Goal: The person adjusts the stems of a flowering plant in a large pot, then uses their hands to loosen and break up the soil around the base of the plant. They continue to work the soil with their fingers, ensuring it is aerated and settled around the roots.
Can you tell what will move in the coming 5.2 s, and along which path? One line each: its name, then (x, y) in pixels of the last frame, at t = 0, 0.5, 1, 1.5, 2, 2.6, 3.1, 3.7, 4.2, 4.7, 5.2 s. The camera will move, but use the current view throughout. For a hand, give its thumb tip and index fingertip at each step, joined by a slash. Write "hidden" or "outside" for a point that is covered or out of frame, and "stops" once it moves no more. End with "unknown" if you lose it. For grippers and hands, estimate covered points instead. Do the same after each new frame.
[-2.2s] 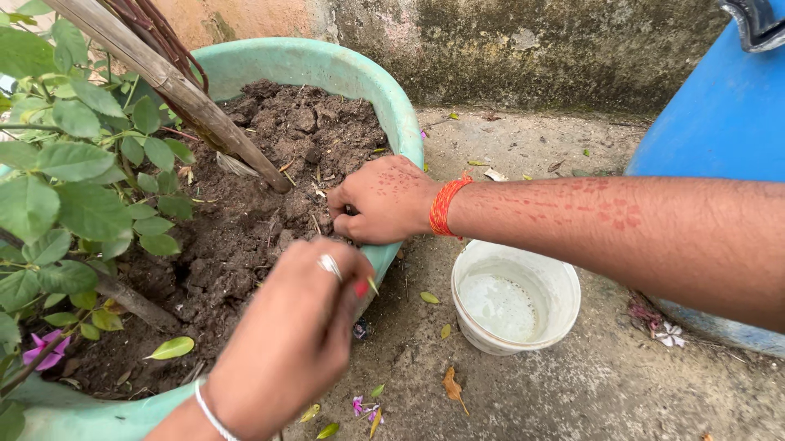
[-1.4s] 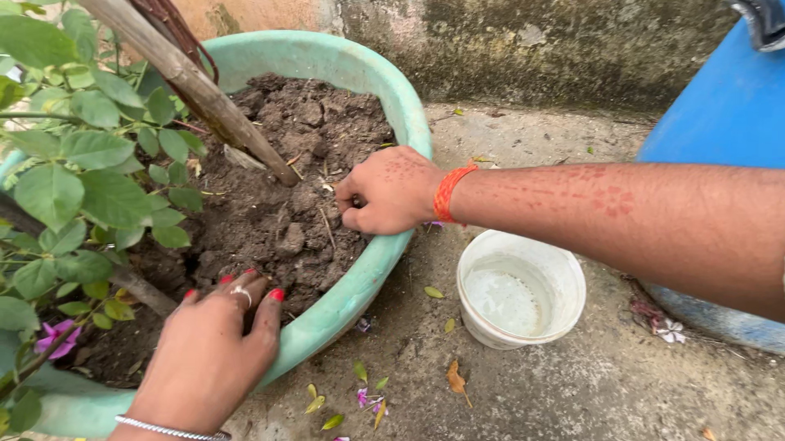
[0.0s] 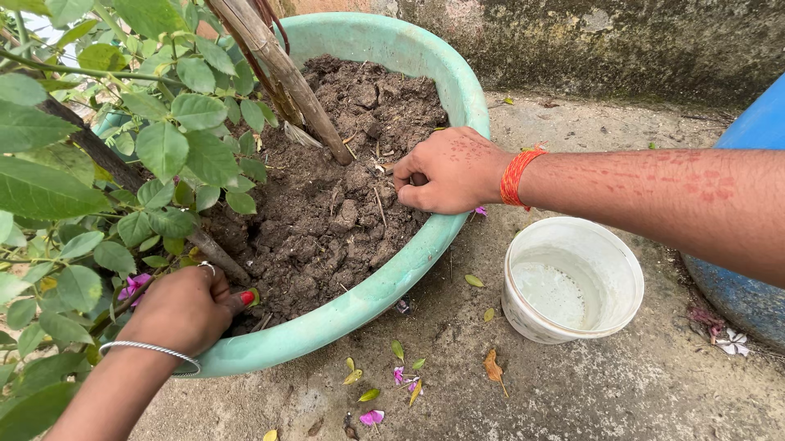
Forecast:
yellow-green oval leaf: (254, 296) (326, 282) (495, 415) stops
left hand: (245, 304)/(212, 318) (305, 296)/(295, 311) (285, 293)/(226, 318) (259, 262)/(199, 281) (263, 263)/(208, 299) (224, 295)/(214, 290) (238, 316)/(248, 305) (320, 320)/(334, 295) (351, 317)/(328, 294) (306, 370)/(228, 322) (239, 338)/(172, 337)
right hand: (409, 199)/(408, 194) (409, 198)/(407, 194) (408, 199)/(406, 195) (409, 205)/(407, 201) (404, 199)/(403, 197) (402, 198)/(403, 195) (401, 196)/(402, 193) (400, 194)/(399, 189) (399, 201)/(413, 200) (396, 190)/(401, 177) (384, 201)/(405, 194)

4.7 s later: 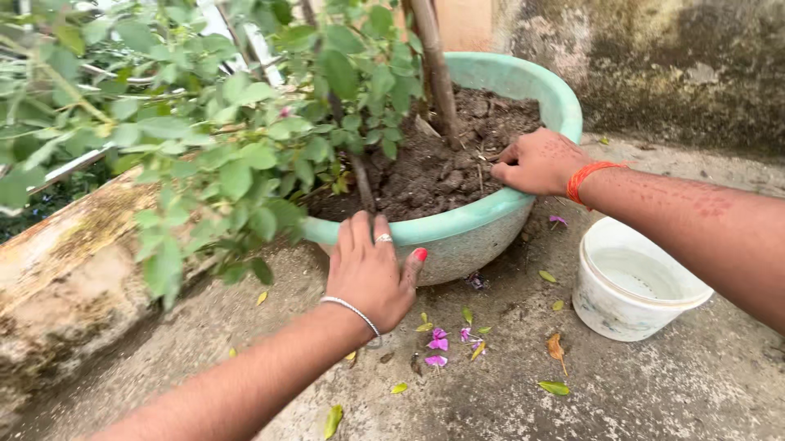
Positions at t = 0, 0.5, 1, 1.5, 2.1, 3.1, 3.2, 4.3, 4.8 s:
leafy rose plant stems: (276, 123) (276, 123) (276, 123) (276, 123) (276, 123) (276, 77) (277, 80) (286, 82) (285, 84)
left hand: (421, 260)/(379, 218) (373, 242)/(319, 244) (393, 233)/(308, 233) (375, 189)/(304, 209) (371, 185)/(286, 205) (362, 140)/(287, 147) (359, 137)/(279, 147) (356, 141)/(324, 125) (351, 146)/(303, 120)
right hand: (500, 173)/(503, 170) (488, 180)/(503, 184) (479, 190)/(497, 199) (476, 185)/(492, 190) (469, 200)/(479, 200) (334, 246)/(326, 230) (324, 249)/(316, 220) (353, 221)/(331, 216) (349, 226)/(335, 222)

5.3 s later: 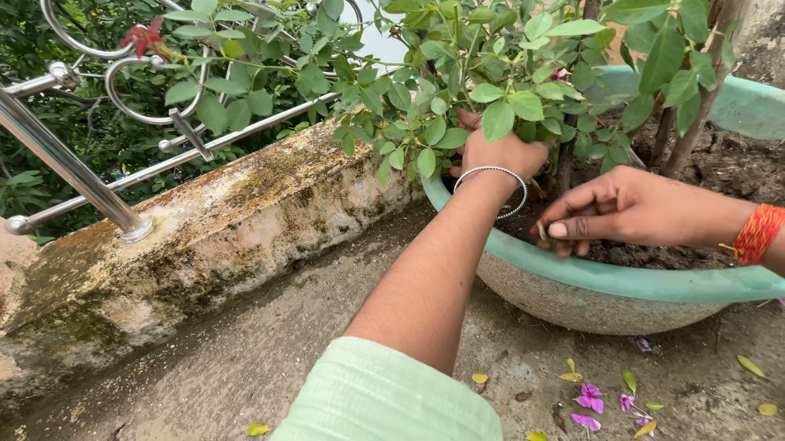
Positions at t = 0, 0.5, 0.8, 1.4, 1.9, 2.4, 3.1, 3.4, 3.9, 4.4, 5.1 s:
leafy rose plant stems: (500, 67) (497, 73) (494, 72) (491, 78) (493, 78) (487, 75) stops
left hand: (554, 142)/(508, 107) (549, 143)/(514, 121) (548, 143)/(514, 124) (545, 139)/(510, 116) (547, 137)/(513, 120) (546, 134)/(498, 118) (541, 130)/(465, 103) (539, 134)/(503, 121) (542, 134)/(494, 116) (545, 129)/(462, 106) (549, 132)/(508, 110)
right hand: (553, 234)/(533, 235) (519, 239)/(496, 224) (515, 236)/(482, 226) (538, 251)/(493, 240) (528, 244)/(487, 229) (527, 250)/(484, 235) (534, 251)/(492, 237) (521, 249)/(480, 230) (558, 259)/(514, 251) (558, 254)/(530, 239) (568, 256)/(545, 249)

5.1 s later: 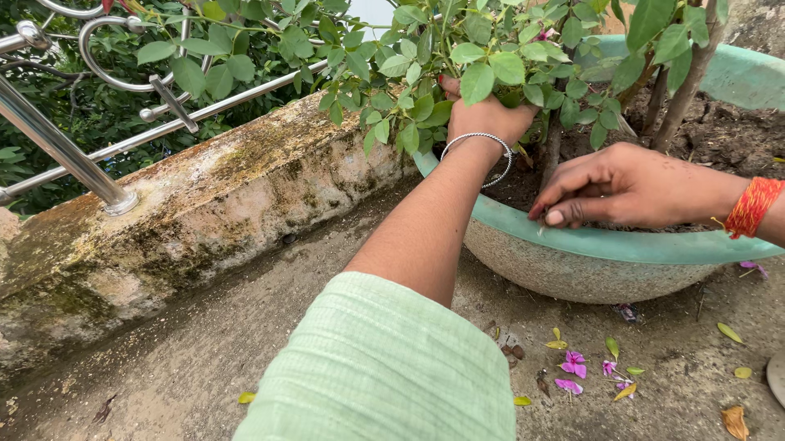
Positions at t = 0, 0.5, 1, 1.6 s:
left hand: (540, 101)/(500, 79) (541, 104)/(474, 76) (534, 108)/(480, 83) (537, 105)/(489, 82)
right hand: (553, 222)/(531, 216) (525, 221)/(504, 195) (513, 209)/(520, 205) (539, 214)/(544, 230)

